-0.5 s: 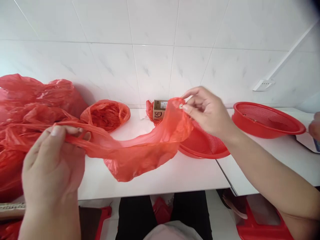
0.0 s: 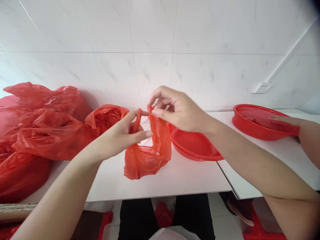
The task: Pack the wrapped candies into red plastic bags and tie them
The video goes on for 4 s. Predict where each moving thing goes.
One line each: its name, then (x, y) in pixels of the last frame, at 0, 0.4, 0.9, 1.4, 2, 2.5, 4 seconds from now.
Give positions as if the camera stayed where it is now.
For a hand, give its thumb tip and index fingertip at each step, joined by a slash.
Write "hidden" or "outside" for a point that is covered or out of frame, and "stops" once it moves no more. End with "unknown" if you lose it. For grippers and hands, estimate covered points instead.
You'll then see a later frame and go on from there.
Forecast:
small red plastic bag of wrapped candies: (147, 156) (148, 158) (146, 155) (149, 149) (152, 144) (155, 160) (153, 164)
left hand: (150, 135)/(149, 121) (150, 120)/(149, 133) (147, 120)/(147, 133) (144, 137)/(149, 137) (137, 148)/(141, 150) (153, 134)/(153, 142) (147, 139)/(148, 135)
right hand: (155, 111)/(151, 108) (151, 123)/(144, 118) (152, 127)/(149, 121) (149, 124)/(142, 123) (164, 114)/(168, 122) (146, 123)/(150, 130) (151, 139)/(151, 135)

